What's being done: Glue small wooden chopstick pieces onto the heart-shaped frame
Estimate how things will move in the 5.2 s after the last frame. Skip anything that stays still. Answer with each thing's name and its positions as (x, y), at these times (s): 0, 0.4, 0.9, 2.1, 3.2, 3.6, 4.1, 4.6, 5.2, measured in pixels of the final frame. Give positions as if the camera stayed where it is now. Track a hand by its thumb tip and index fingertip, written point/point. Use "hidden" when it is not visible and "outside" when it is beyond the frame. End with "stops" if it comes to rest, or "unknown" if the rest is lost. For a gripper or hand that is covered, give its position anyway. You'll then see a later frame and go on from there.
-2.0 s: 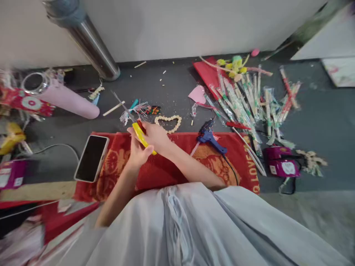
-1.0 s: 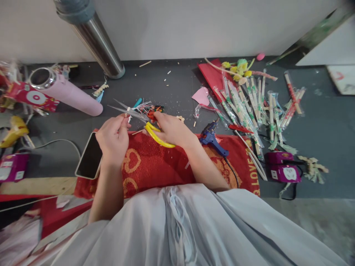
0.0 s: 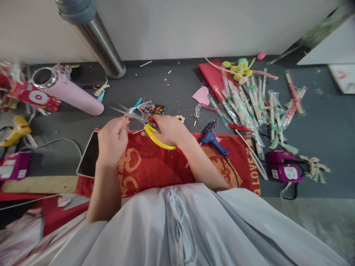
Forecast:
scissors with yellow and red handles: (147, 123) (147, 113) (144, 115) (149, 122) (145, 115) (148, 112) (147, 113) (148, 118) (148, 120)
wooden chopstick piece: (126, 115) (128, 100) (126, 104) (127, 117) (127, 107) (128, 101) (128, 101) (127, 116) (126, 117)
left hand: (127, 122)/(130, 131) (156, 140)/(151, 116) (158, 138)/(154, 119) (131, 122)/(131, 131) (124, 116)/(112, 103) (170, 143)/(154, 113) (168, 141)/(152, 113) (129, 116)/(130, 116) (130, 121)/(134, 126)
right hand: (139, 131)/(153, 125) (139, 118)/(151, 125) (137, 122)/(147, 128) (141, 132)/(156, 125) (137, 121)/(152, 125) (136, 118)/(151, 127) (136, 119)/(150, 127) (142, 126)/(154, 117) (139, 133)/(152, 122)

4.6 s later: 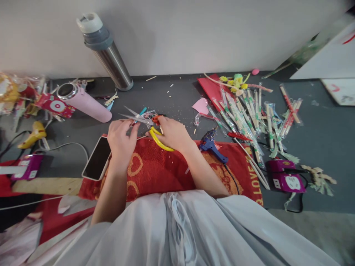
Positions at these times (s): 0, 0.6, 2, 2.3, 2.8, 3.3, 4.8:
scissors with yellow and red handles: (151, 125) (152, 127) (153, 122) (153, 122) (167, 116) (188, 107) (168, 114)
wooden chopstick piece: (133, 123) (132, 123) (139, 116) (138, 117) hidden hidden (144, 99)
left hand: (135, 123)/(135, 123) (136, 127)/(138, 132) (133, 126)/(137, 128) (135, 127)/(138, 127) (141, 110)/(144, 113) (158, 81)/(158, 79) (145, 98)/(150, 103)
right hand: (146, 132)/(157, 124) (142, 138)/(154, 129) (144, 126)/(160, 134) (145, 127)/(161, 129) (162, 120)/(175, 120) (183, 110)/(194, 112) (160, 119)/(172, 121)

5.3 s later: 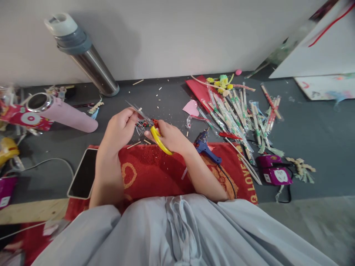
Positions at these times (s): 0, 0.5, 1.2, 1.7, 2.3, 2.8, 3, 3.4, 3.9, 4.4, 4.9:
scissors with yellow and red handles: (152, 124) (153, 124) (153, 124) (152, 124) (167, 112) (168, 112) (164, 112) (163, 113) (163, 114) (166, 111) (162, 118)
wooden chopstick piece: (135, 112) (138, 114) (138, 115) (138, 115) (154, 99) (155, 96) (151, 99) (149, 100) (149, 99) (151, 96) (144, 110)
left hand: (135, 114)/(140, 120) (138, 116)/(142, 121) (139, 117)/(138, 125) (138, 117)/(138, 125) (151, 110)/(152, 110) (183, 140)/(170, 115) (180, 140)/(167, 114) (174, 139)/(164, 114) (176, 140)/(166, 115) (172, 136)/(162, 108) (146, 112)/(146, 115)
right hand: (141, 132)/(155, 132) (142, 133)/(156, 132) (142, 134)/(157, 130) (141, 129)/(157, 132) (159, 112)/(163, 129) (158, 114)/(163, 127) (156, 116)/(162, 127) (156, 119)/(162, 128) (156, 118)/(162, 127) (159, 116)/(164, 125) (158, 123)/(168, 126)

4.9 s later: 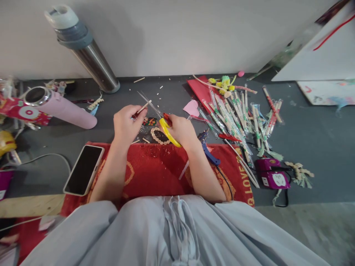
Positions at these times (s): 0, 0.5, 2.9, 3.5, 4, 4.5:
wooden chopstick piece: (143, 108) (143, 110) (149, 97) (141, 112) stops
left hand: (145, 110)/(145, 114) (143, 113)/(142, 123) (173, 133)/(162, 108) (144, 110)/(146, 112) (144, 111)/(146, 115) (143, 112)/(146, 116)
right hand: (157, 122)/(167, 125) (153, 124)/(165, 124) (155, 117)/(159, 126) (152, 123)/(165, 121) (150, 126)/(162, 120) (151, 125)/(162, 124)

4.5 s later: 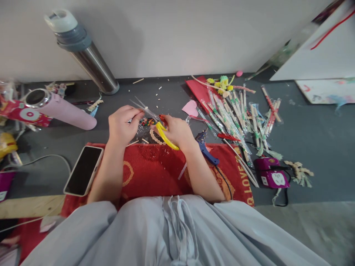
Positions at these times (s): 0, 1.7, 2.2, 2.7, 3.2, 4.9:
scissors with yellow and red handles: (158, 120) (163, 112) (158, 117) (158, 119) (156, 120) (161, 113)
wooden chopstick piece: (139, 114) (149, 98) (140, 110) (140, 111) (141, 110) (148, 100)
left hand: (141, 112)/(145, 116) (176, 140)/(166, 112) (143, 110)/(143, 107) (140, 112)/(144, 115) (140, 112)/(142, 119) (173, 141)/(163, 111)
right hand: (149, 125)/(161, 124) (155, 114)/(160, 127) (149, 122)/(162, 122) (147, 126)/(159, 121) (147, 124)/(160, 126) (153, 116)/(158, 127)

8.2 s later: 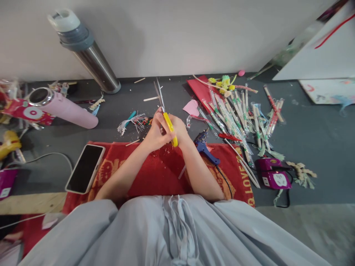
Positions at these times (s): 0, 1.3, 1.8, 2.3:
scissors with yellow and red handles: (164, 111) (158, 119) (160, 115) (162, 113)
wooden chopstick piece: (151, 99) (143, 110) (146, 103) (150, 101)
left hand: (168, 128)/(162, 108) (144, 113)/(146, 117) (144, 107)/(141, 97) (181, 141)/(165, 112)
right hand: (155, 113)/(161, 126) (148, 124)/(160, 127) (150, 117)/(159, 129) (154, 115)/(160, 129)

